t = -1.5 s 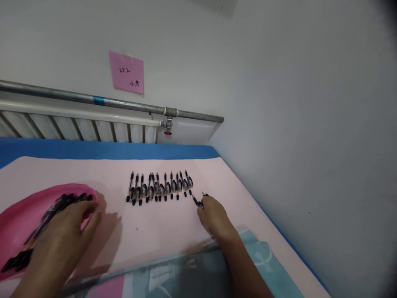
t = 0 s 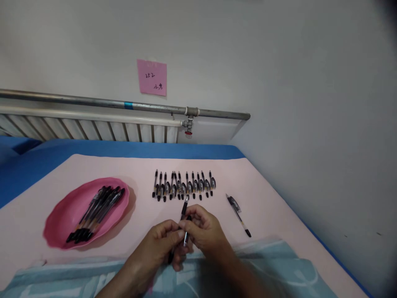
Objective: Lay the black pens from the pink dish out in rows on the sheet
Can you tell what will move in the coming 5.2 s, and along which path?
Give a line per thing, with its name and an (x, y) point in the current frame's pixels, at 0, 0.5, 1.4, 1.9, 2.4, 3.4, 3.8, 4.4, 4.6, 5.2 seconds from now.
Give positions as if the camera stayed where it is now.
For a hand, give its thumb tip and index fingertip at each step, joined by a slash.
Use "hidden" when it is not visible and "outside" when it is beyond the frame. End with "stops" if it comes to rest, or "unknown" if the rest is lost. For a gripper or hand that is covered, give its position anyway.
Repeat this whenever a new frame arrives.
black gel pen: (179, 228) (173, 222) (183, 226) (180, 225) (179, 225) (94, 209) hidden hidden hidden hidden
black gel pen: (239, 216) (239, 216) (239, 216) (239, 216) (239, 216) (239, 216) (238, 211) (218, 218) (187, 233) (181, 233)
clear and black pen cap: (187, 234) (182, 219) (195, 207) (191, 210) (189, 211) (108, 194) hidden hidden hidden hidden
clear and black pen cap: (234, 204) (234, 204) (234, 204) (234, 204) (234, 204) (234, 204) (235, 201) (221, 200) (193, 211) (209, 203)
left hand: (188, 228)/(187, 238) (181, 221)/(178, 231) (186, 225)/(189, 237) (184, 225)/(184, 242) (182, 226)/(185, 242) (103, 204)/(99, 214) unknown
right hand: (180, 221)/(184, 218) (180, 219)/(181, 218) (197, 205)/(196, 208) (188, 211)/(191, 216) (186, 212)/(189, 217) (192, 212)/(191, 213) (235, 202)/(232, 200) (216, 204)/(213, 201) (187, 216)/(185, 209) (210, 194)/(208, 194)

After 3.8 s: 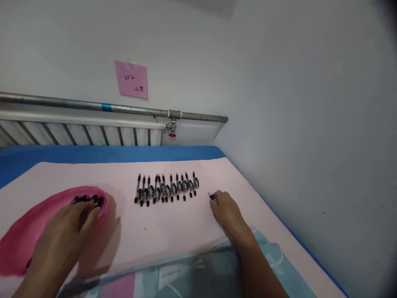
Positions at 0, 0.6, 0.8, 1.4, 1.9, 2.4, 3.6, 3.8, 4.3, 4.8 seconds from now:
black gel pen: (218, 207) (199, 216) (168, 234) (161, 235) (162, 233) (156, 233) (47, 231) hidden hidden hidden
clear and black pen cap: (215, 198) (202, 199) (174, 212) (188, 202) (175, 213) (169, 216) hidden hidden hidden hidden
right hand: (215, 199)/(213, 197) (198, 203)/(195, 200) (168, 217)/(167, 210) (189, 193)/(189, 194) (174, 205)/(174, 207) (166, 209)/(168, 216) (158, 222)/(157, 223) (157, 225)/(156, 227) (152, 216)/(149, 220) (147, 210)/(143, 214)

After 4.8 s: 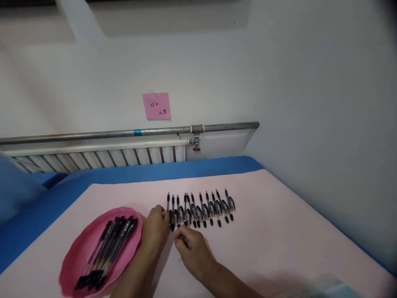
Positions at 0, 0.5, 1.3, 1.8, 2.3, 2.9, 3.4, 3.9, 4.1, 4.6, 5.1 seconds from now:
black gel pen: (168, 208) (163, 211) (160, 206) (162, 212) (162, 212) (179, 237) (180, 240) (179, 239) (179, 239) (179, 239) (163, 235)
clear and black pen cap: (171, 217) (171, 217) (171, 217) (169, 215) (169, 214) (200, 210) (195, 215) (189, 222) (187, 226) (186, 226) (173, 217)
left hand: (165, 211)/(166, 213) (164, 214)/(163, 214) (160, 210)/(161, 206) (167, 217)/(166, 218) (169, 218)/(168, 223) (183, 234)/(184, 247) (182, 238)/(185, 251) (183, 238)/(186, 250) (184, 238)/(187, 249) (183, 237)/(185, 251) (165, 230)/(169, 235)
right hand: (179, 239)/(175, 244) (179, 236)/(176, 240) (179, 240)/(175, 244) (179, 241)/(175, 244) (181, 234)/(177, 235) (203, 202)/(206, 208) (196, 205)/(198, 211) (187, 215)/(191, 224) (185, 217)/(189, 227) (184, 219)/(190, 228) (185, 215)/(184, 223)

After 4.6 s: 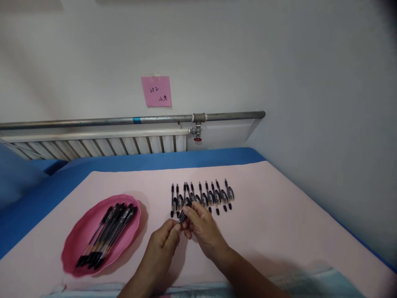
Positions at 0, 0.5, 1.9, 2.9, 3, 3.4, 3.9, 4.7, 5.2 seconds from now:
black gel pen: (177, 225) (161, 221) hidden hidden hidden hidden hidden hidden hidden
black gel pen: (172, 199) (172, 199) (164, 201) (191, 203) (191, 203) (178, 221) (174, 229) (171, 225) (174, 227)
clear and black pen cap: (184, 214) (170, 205) hidden hidden hidden hidden hidden hidden hidden
clear and black pen cap: (176, 204) (176, 204) (176, 204) (171, 204) (170, 204) (169, 203) (180, 214) (192, 203) (192, 203)
left hand: (180, 224)/(183, 236) (163, 217)/(168, 221) (161, 211)/(165, 210) (172, 215)/(178, 208) (172, 214)/(176, 213) (170, 207)/(168, 203) (176, 215)/(175, 211) (180, 219)/(182, 220) (184, 224)/(184, 227)
right hand: (182, 206)/(188, 216) (183, 203)/(182, 210) (182, 212)/(182, 217) (189, 201)/(190, 208) (188, 201)/(190, 208) (178, 218)/(180, 222) (172, 229)/(169, 231) (192, 197)/(191, 200) (194, 195)/(193, 198)

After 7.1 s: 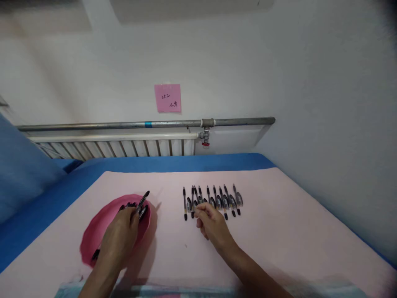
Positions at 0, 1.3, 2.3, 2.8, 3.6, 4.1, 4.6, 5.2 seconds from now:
black gel pen: (185, 203) (185, 203) (172, 222) (181, 217) (189, 222) (186, 221) (165, 214) (122, 227)
clear and black pen cap: (189, 204) (189, 204) (177, 216) (191, 215) (201, 204) (195, 212) (180, 200) (139, 213)
left hand: (137, 211)/(139, 215) (175, 218)/(181, 210) (174, 219)/(177, 220) (185, 217)/(182, 216) (192, 220)/(189, 218) (193, 220)/(188, 223) (173, 211)/(174, 215) (131, 209)/(128, 214)
right hand: (197, 210)/(195, 214) (185, 233)/(181, 232) (192, 221)/(188, 222) (191, 207)/(194, 215) (201, 197)/(201, 201) (195, 202)/(198, 210) (195, 201)/(191, 203) (204, 202)/(200, 205)

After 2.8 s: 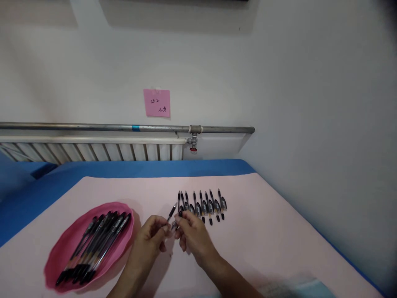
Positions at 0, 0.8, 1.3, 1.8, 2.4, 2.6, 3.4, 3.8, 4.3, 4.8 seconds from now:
black gel pen: (164, 225) (172, 231) (170, 230) (152, 223) (101, 239) hidden hidden hidden hidden hidden
black gel pen: (179, 205) (179, 205) (179, 205) (179, 205) (179, 205) (179, 205) (167, 213) (167, 217) (163, 222) (167, 227)
clear and black pen cap: (176, 222) (186, 211) (180, 219) (165, 207) (120, 223) hidden hidden hidden hidden hidden
clear and black pen cap: (181, 211) (181, 211) (181, 211) (181, 211) (181, 211) (181, 211) (173, 219) (169, 222) (171, 235) (194, 203)
left hand: (170, 224)/(167, 224) (176, 228)/(175, 225) (177, 228)/(173, 231) (157, 219)/(158, 223) (112, 219)/(108, 224) (146, 223)/(148, 221) (168, 217)/(172, 215) (165, 225)/(170, 223) (163, 222)/(163, 222) (167, 225)/(168, 230)
right hand: (176, 213)/(179, 222) (186, 203)/(187, 208) (181, 209)/(183, 217) (180, 207)/(177, 210) (189, 208)/(186, 211) (183, 219)/(177, 218) (170, 241)/(164, 231) (174, 229)/(171, 224) (175, 241)/(170, 236) (194, 202)/(197, 201)

